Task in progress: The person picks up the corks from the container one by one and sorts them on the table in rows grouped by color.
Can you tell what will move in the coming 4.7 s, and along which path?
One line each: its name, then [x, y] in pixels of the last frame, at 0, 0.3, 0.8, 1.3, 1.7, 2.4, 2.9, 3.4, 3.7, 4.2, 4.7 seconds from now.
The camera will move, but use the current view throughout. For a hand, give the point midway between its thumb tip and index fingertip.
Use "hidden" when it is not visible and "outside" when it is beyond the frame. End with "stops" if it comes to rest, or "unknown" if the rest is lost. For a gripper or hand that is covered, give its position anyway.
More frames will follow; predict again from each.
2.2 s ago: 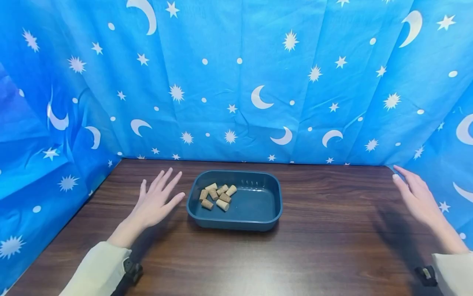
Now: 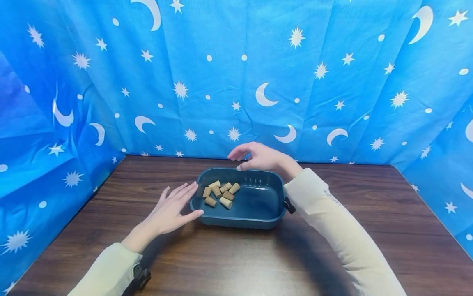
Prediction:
brown cork: [228, 196] [228, 196] [228, 196] [228, 196] [228, 196] [228, 196] [228, 195] [226, 176] [231, 167] [248, 162] [268, 165]
right hand: [223, 163] [214, 171] [214, 181] [214, 187] [218, 191] [219, 195] [217, 193] [216, 176] [220, 167] [237, 162] [258, 166]

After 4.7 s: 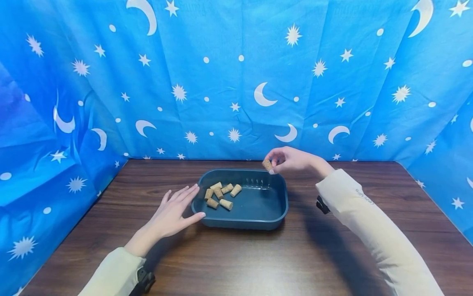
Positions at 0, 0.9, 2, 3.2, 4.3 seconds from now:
brown cork: [268, 165] [303, 172] [313, 187] stops
right hand: [258, 167] [291, 174] [302, 186] [304, 186] [255, 156]

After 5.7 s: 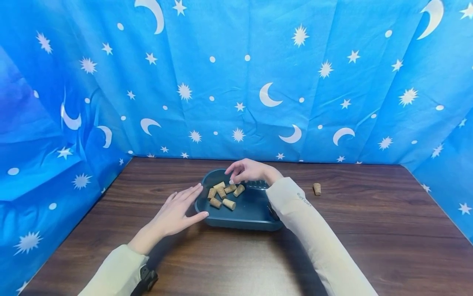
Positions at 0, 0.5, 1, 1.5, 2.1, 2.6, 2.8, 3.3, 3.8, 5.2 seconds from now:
brown cork: [222, 193] [222, 193] [222, 193] [222, 193] [221, 193] [221, 193] [222, 192] [221, 194] [222, 194] [236, 160]
right hand: [219, 177] [215, 187] [212, 190] [212, 191] [212, 190] [212, 191] [212, 190] [211, 192] [211, 192] [225, 159]

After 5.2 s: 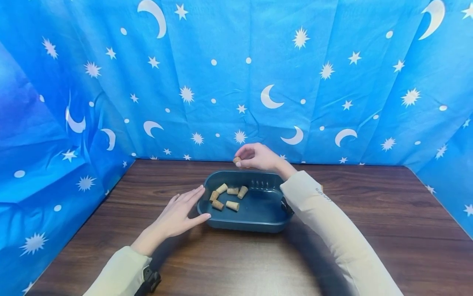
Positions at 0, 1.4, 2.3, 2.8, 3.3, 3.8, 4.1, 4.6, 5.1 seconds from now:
brown cork: [237, 161] [315, 163] [335, 185] [334, 189] stops
right hand: [226, 161] [301, 161] [322, 182] [322, 184] [321, 185] [321, 185] [322, 184] [324, 179] [299, 168]

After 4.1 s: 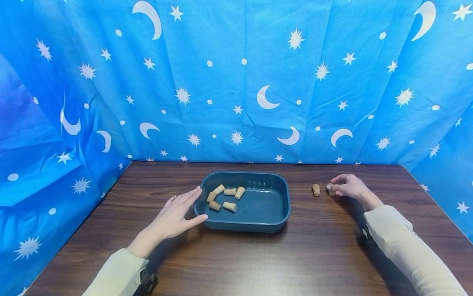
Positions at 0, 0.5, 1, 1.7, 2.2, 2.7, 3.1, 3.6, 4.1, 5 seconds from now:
right hand: [318, 184] [320, 178] [296, 168] [247, 166] [224, 170] [213, 184] [210, 195] [207, 202] stops

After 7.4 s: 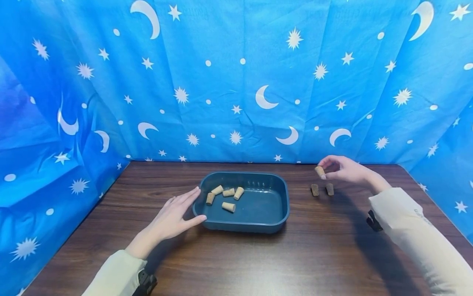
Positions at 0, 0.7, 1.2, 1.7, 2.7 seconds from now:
brown cork: [320, 172] [344, 186] stops
right hand: [308, 172] [332, 184] [337, 186] [333, 187] [333, 184]

